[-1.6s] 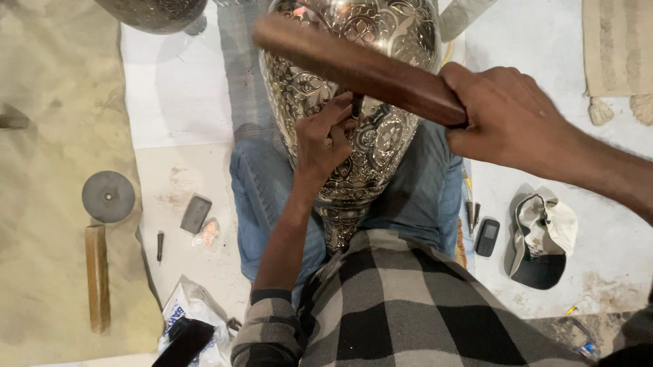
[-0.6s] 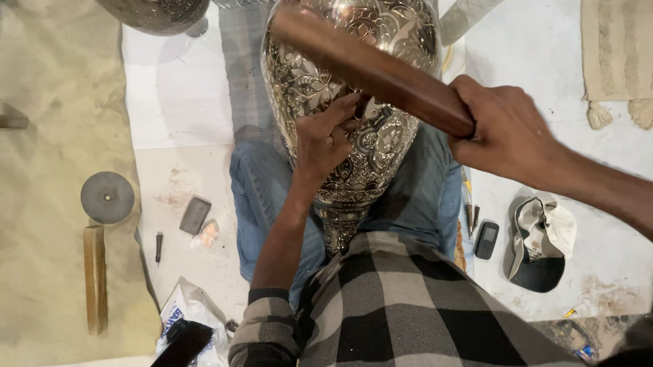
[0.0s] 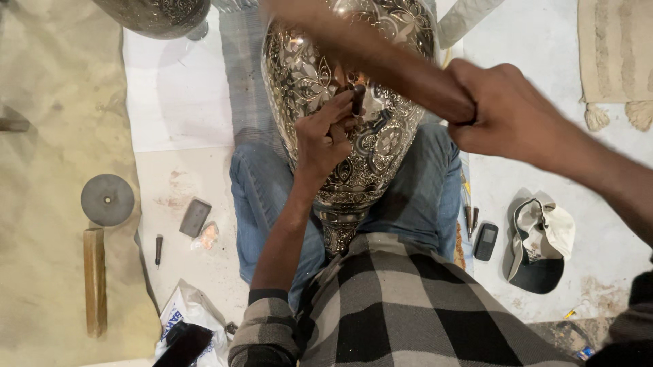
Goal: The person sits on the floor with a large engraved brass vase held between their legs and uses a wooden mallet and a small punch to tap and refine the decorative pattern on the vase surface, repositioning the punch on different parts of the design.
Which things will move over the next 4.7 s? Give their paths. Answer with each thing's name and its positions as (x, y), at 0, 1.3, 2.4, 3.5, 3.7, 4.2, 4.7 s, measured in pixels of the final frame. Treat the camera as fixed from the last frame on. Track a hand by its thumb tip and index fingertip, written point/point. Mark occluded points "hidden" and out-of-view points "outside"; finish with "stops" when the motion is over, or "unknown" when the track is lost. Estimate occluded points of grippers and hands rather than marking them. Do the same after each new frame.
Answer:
wooden mallet stick: (375, 59) (425, 88) (301, 81) (299, 70) (301, 72) (327, 92) (321, 38)
small metal punch: (357, 101) (329, 106) (336, 123) (337, 119) (337, 120) (340, 124) (337, 106)
left hand: (336, 116)/(352, 94) (338, 113)/(331, 95) (337, 116)/(325, 95) (340, 121)/(335, 104) (337, 121)/(330, 101) (330, 125)/(331, 101) (334, 112)/(332, 93)
right hand: (460, 128)/(459, 102) (404, 168)/(414, 145) (425, 125)/(411, 90) (430, 116)/(417, 91) (426, 121)/(416, 88) (437, 127)/(421, 94) (437, 124)/(426, 87)

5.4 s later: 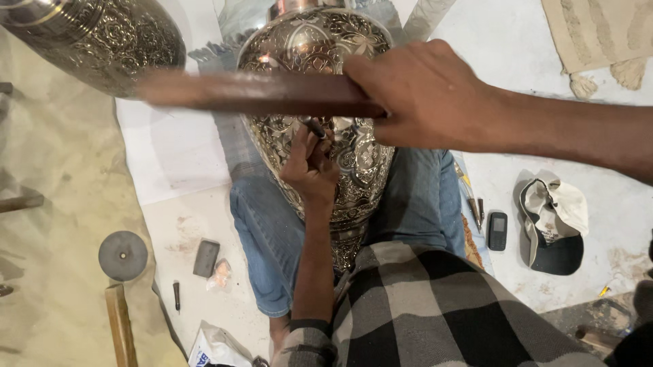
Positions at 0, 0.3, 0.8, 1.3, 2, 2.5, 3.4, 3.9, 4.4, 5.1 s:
wooden mallet stick: (267, 94) (302, 93) (402, 109) (291, 93) (426, 176) (353, 116) (277, 141) (311, 143) (331, 84) (251, 123)
small metal punch: (315, 128) (276, 140) (313, 131) (316, 129) (294, 128) (308, 147) hidden hidden (316, 141) hidden
left hand: (323, 135)/(307, 116) (300, 136)/(291, 129) (311, 133)/(308, 119) (313, 134)/(314, 119) (319, 136)/(299, 120) (318, 145)/(310, 135) (322, 154)/(311, 138) (328, 157)/(328, 148) (318, 139)/(316, 129) (312, 146)/(301, 134)
right hand: (387, 113)/(375, 80) (396, 130)/(377, 101) (400, 176)/(410, 160) (398, 114)/(388, 86) (400, 215)/(409, 210) (384, 176)/(383, 146) (379, 127)/(373, 115) (386, 123)/(397, 114) (385, 170)/(387, 130) (367, 135)/(346, 99)

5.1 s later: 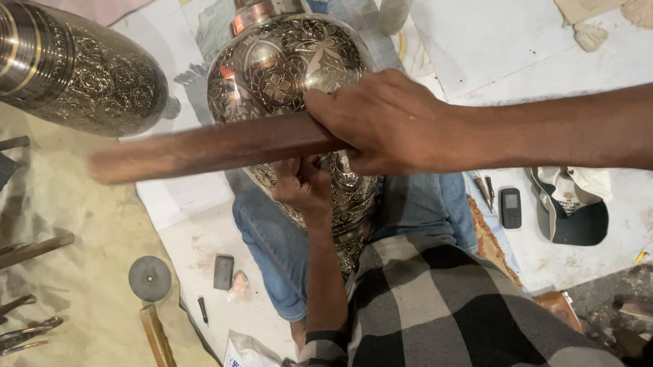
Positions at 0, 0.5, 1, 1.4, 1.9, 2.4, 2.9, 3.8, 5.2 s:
wooden mallet stick: (227, 146) (272, 152) (253, 144) (269, 139) (247, 136) (281, 132) (264, 147) (255, 126) (280, 100)
small metal punch: hidden hidden hidden hidden hidden hidden hidden (290, 144) (301, 136)
left hand: (301, 152)/(288, 142) (306, 155)/(298, 143) (304, 152)/(292, 139) (305, 148)/(296, 139) (300, 147)/(292, 136) (301, 146)/(299, 136) (299, 148)/(284, 136) (296, 143)/(296, 135) (301, 139)/(301, 129)
right hand: (346, 137)/(317, 106) (365, 123)/(356, 109) (355, 125)/(325, 96) (371, 122)/(352, 96) (372, 130)/(355, 105) (388, 115)/(377, 98) (371, 116)/(347, 95) (357, 131)/(337, 107) (379, 127)/(362, 104)

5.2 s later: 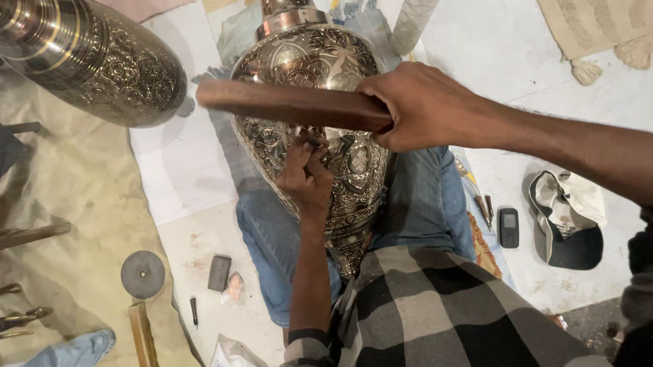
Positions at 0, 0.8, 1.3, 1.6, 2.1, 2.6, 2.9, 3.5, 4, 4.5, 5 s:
wooden mallet stick: (296, 104) (277, 140) (280, 128) (258, 118) (297, 126) (278, 123) (277, 96) (214, 95) (284, 113) (258, 133) (233, 127)
small metal punch: (311, 141) hidden hidden hidden hidden hidden (301, 140) (302, 138) (296, 142) hidden hidden
left hand: (311, 143)/(312, 134) (321, 154)/(298, 137) (314, 149)/(298, 133) (315, 149)/(302, 135) (307, 151)/(300, 130) (308, 152)/(300, 129) (307, 143)/(298, 130) (308, 143)/(300, 131) (304, 143)/(301, 133) (304, 146)/(296, 134) (303, 148)/(295, 132)
right hand: (388, 136)/(373, 114) (373, 135)/(356, 121) (380, 130)/(353, 105) (377, 135)/(365, 110) (396, 124)/(373, 105) (391, 142)/(380, 111) (391, 125)/(373, 98) (349, 129)/(337, 95) (379, 123)/(365, 101) (366, 121)/(337, 95) (346, 129)/(316, 101)

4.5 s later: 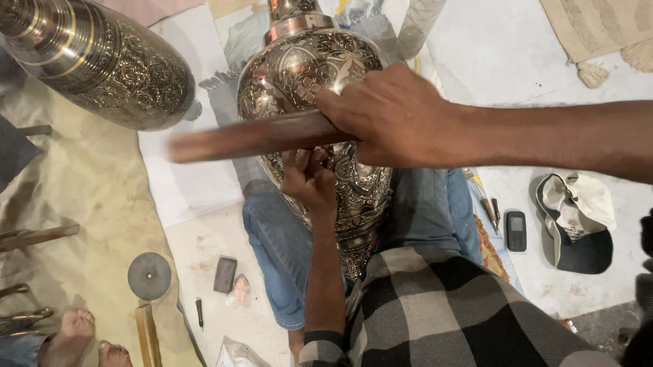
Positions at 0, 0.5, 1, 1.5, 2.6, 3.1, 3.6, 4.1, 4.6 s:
wooden mallet stick: (265, 136) (241, 129) (275, 134) (286, 130) (288, 119) (249, 93) (238, 95) (277, 105) (431, 181)
small metal punch: hidden hidden hidden hidden (314, 141) (305, 133) (304, 131) (294, 133) (326, 102)
left hand: (310, 148)/(302, 137) (309, 151)/(301, 134) (313, 151)/(302, 132) (313, 142)/(310, 131) (311, 136)/(299, 115) (316, 136)/(295, 111) (310, 131)/(294, 112) (304, 134)/(289, 119) (323, 119)/(329, 90)
right hand: (372, 124)/(344, 98) (353, 131)/(323, 104) (367, 121)/(342, 100) (378, 120)/(356, 98) (383, 121)/(373, 102) (363, 111)/(345, 74) (339, 101)/(323, 78) (354, 114)/(342, 85) (395, 215)/(406, 211)

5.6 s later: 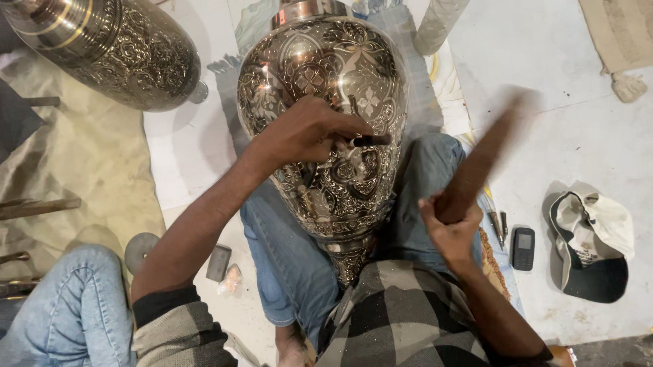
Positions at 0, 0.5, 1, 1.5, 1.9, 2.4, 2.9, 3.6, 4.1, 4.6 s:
wooden mallet stick: (485, 156) (462, 186) (421, 172) (426, 135) (413, 115) (387, 120) (370, 133) (413, 119) (386, 155) (451, 132)
small metal punch: (369, 141) (367, 156) (352, 122) (352, 133) (350, 134) (345, 137) (341, 141) (343, 141) (346, 138) (354, 142)
left hand: (335, 132)/(372, 132) (331, 144)/(369, 149) (320, 128)/(356, 113) (315, 136)/(349, 123) (311, 138)/(346, 122) (309, 140)/(344, 128) (312, 143)/(347, 129) (311, 133)/(343, 132) (315, 142)/(348, 127) (320, 140)/(353, 131)
right hand: (422, 188)/(430, 187) (403, 186)/(412, 184) (390, 207)/(404, 193) (402, 191)/(419, 181) (421, 185)/(424, 169) (412, 185)/(417, 167) (406, 193)/(408, 170) (401, 186)/(407, 171) (391, 211)/(403, 193) (414, 183)/(426, 175)

